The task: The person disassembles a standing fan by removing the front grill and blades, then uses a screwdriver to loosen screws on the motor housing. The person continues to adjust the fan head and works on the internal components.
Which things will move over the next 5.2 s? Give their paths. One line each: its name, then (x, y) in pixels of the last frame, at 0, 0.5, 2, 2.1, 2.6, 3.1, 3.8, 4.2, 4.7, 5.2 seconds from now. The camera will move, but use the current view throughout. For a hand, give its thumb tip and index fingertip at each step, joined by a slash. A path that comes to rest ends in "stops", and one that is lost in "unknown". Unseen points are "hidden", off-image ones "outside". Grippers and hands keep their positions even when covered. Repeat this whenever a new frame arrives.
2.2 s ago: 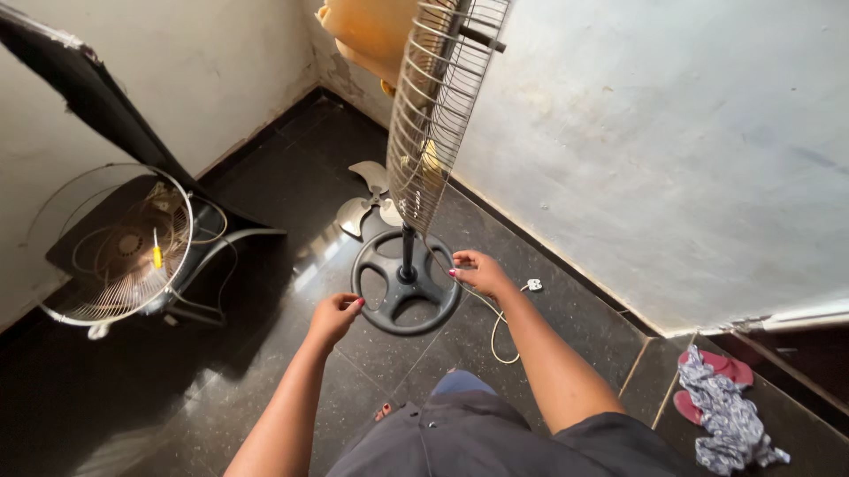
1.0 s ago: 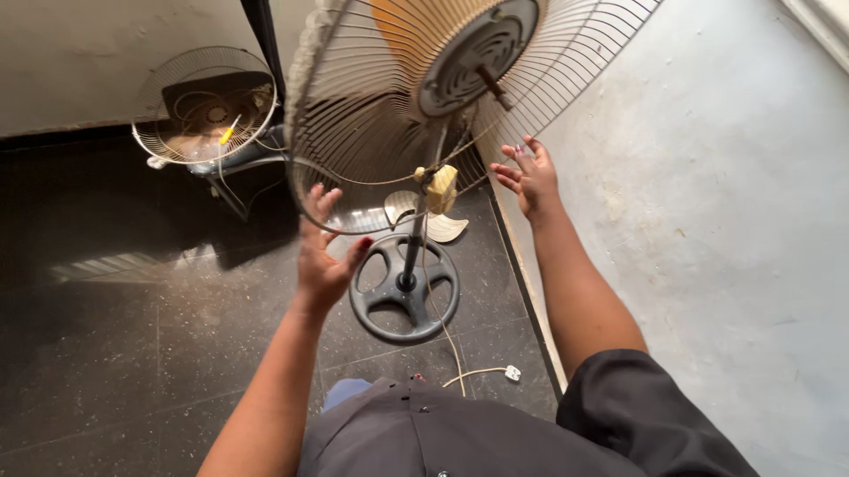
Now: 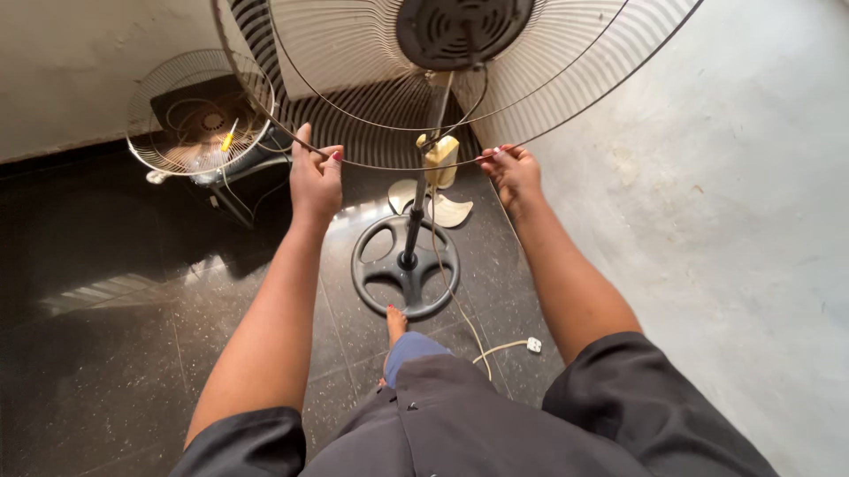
standing fan with yellow motor housing and rear grill: (448, 80) (440, 55) (434, 65) (432, 67) (437, 68) (437, 50) (431, 59) (431, 45) (424, 51) (453, 60)
left hand: (337, 156)/(308, 127) (410, 195)/(394, 182) (436, 164)/(413, 131) (436, 166)/(413, 133) (437, 167)/(409, 129) (425, 165)/(409, 128) (331, 185)/(325, 173) (296, 183)/(295, 177) (383, 74)/(394, 52) (423, 75)/(432, 66)
right hand: (498, 151)/(503, 147) (481, 145)/(486, 144) outside outside outside outside (582, 27)/(584, 32) (480, 4)/(480, 21) (473, 24)/(476, 22) outside

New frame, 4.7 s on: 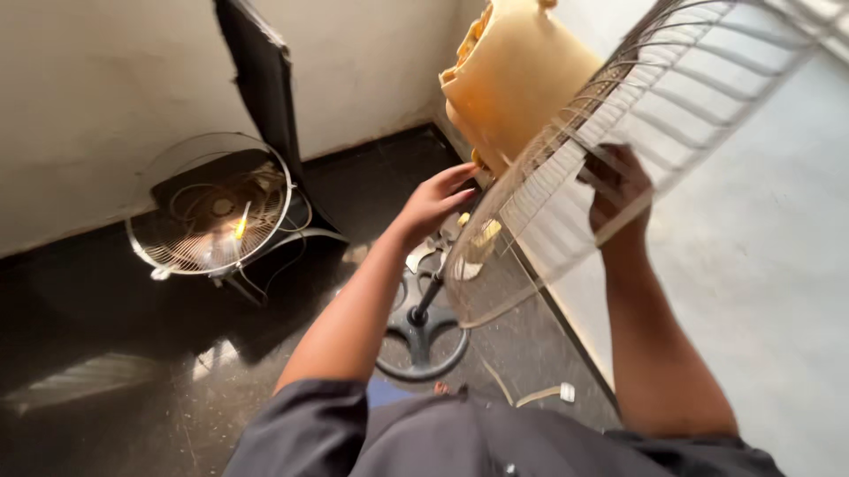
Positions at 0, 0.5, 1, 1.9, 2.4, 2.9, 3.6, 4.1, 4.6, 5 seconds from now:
standing fan with yellow motor housing and rear grill: (517, 166) (523, 155) (515, 154) (512, 158) (510, 150) (505, 140) (504, 135) (502, 141) (494, 136) (494, 136)
left hand: (470, 188)/(473, 162) (496, 174)/(502, 163) (493, 172)/(501, 156) (496, 176)/(500, 165) (487, 154)/(500, 145) (490, 151)/(503, 140) (491, 152)/(505, 142) (493, 156)/(507, 146) (431, 203)/(431, 182) (343, 252)/(345, 245)
right hand: (594, 154)/(595, 150) (604, 118)/(594, 118) (606, 136)/(591, 144) (606, 147)/(601, 142) (614, 148)/(613, 139) (608, 148)/(603, 145) (607, 144)/(606, 134) (589, 150)/(592, 148) (507, 287)/(508, 291) (399, 310)/(397, 310)

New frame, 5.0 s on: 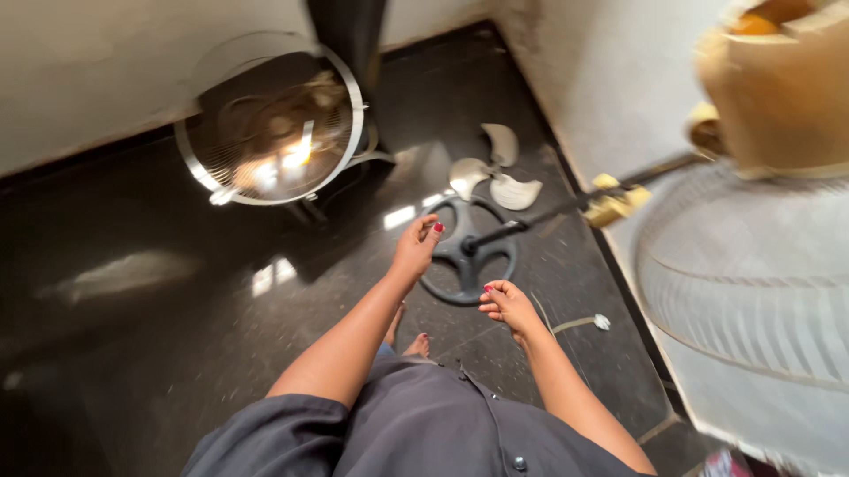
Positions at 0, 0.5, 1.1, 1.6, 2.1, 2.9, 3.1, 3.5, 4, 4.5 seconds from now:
standing fan with yellow motor housing and rear grill: (723, 152) (723, 152) (723, 152) (723, 152) (723, 152) (740, 116) (732, 115) (728, 104) stops
yellow-handled screwdriver: (306, 146) (306, 146) (329, 138) (344, 174) (558, 195) (670, 161) (666, 159) (672, 147) stops
small metal screw: hidden hidden (253, 200) (316, 178) hidden hidden hidden hidden hidden hidden
left hand: (437, 226)/(435, 215) (295, 241)/(298, 235) (240, 198)/(247, 195) (299, 170)/(307, 169) (503, 164)/(510, 166) (658, 168)/(681, 155) (656, 167)/(673, 159) (662, 159)/(679, 152) stops
right hand: (490, 290)/(486, 288) (387, 241)/(386, 240) (331, 163)/(346, 162) (355, 209)/(359, 208) (539, 240)/(538, 233) (622, 210)/(613, 195) (624, 210)/(610, 195) (634, 206)/(613, 192) stops

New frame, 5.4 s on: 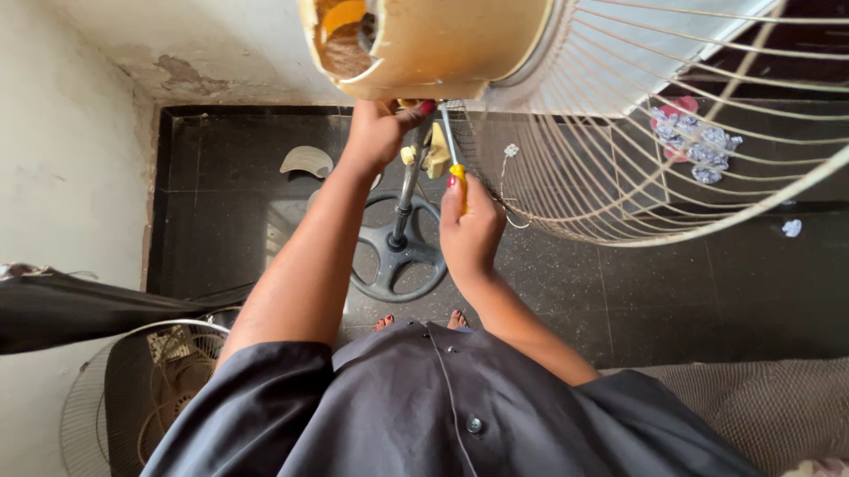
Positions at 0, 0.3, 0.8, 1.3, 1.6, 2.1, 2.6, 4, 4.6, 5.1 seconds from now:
yellow-handled screwdriver: (455, 166) (455, 165) (455, 170) (447, 164) (454, 165) (448, 162) (450, 165) (706, 298) (780, 133) (774, 42)
left hand: (430, 109)/(426, 81) (416, 108)/(411, 76) (417, 108)/(407, 72) (416, 110)/(410, 77) (417, 111)/(412, 73) (419, 107)/(412, 72) (421, 105)/(415, 73) (423, 104)/(415, 75) (426, 120)/(413, 92) (413, 120)/(401, 103)
right hand: (454, 184)/(452, 181) (454, 183)/(458, 183) (467, 162)/(458, 187) (439, 165)/(434, 188) (445, 172)/(456, 184) (445, 177)/(452, 157) (441, 177)/(456, 154) (625, 279)/(688, 263) (736, 157)/(753, 113) (747, 82)/(737, 38)

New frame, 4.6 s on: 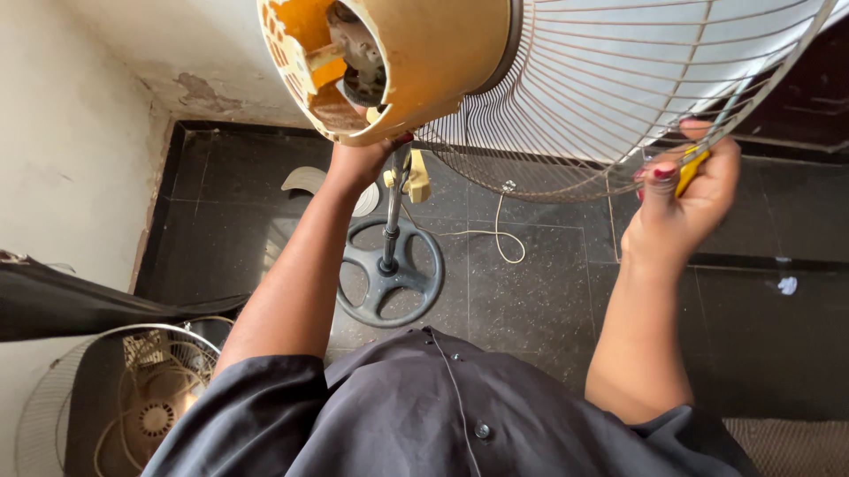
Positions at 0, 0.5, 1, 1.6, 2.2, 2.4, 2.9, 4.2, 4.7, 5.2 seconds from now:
standing fan with yellow motor housing and rear grill: (418, 113) (410, 112) (414, 111) (424, 105) (411, 101) (404, 99) (404, 99) (412, 103) (413, 102) (418, 98)
yellow-handled screwdriver: (700, 154) (698, 78) (673, 183) (582, 256) (630, 207) (633, 197) (619, 208) (658, 190) (679, 173) (701, 154)
left hand: (409, 137)/(398, 111) (396, 136)/(387, 121) (393, 137)/(389, 119) (408, 132)/(401, 104) (392, 111)/(389, 85) (389, 107)/(387, 80) (387, 103)/(388, 83) (412, 114)/(402, 83) (410, 114)/(405, 91) (414, 118)/(406, 97)
right hand: (661, 172)/(684, 138) (673, 110)/(672, 75) (639, 210)/(647, 181) (544, 279)/(551, 254) (598, 231)/(612, 206) (602, 224)/(616, 198) (591, 230)/(599, 210) (648, 228)/(642, 188) (741, 102)/(709, 119) (767, 83)/(733, 109)

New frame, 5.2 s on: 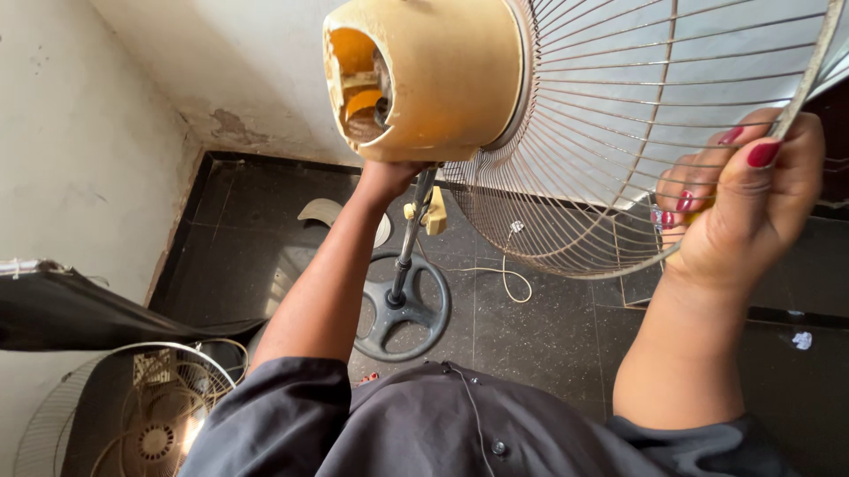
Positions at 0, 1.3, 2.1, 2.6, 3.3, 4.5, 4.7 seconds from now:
yellow-handled screwdriver: (703, 205) (717, 196) (514, 215) (450, 220) stops
right hand: (760, 148)/(733, 167) (767, 148)/(739, 166) (449, 262)/(440, 244) (452, 230)/(443, 212) (459, 227)/(448, 209) (462, 219)/(439, 214) (463, 220)/(439, 219)

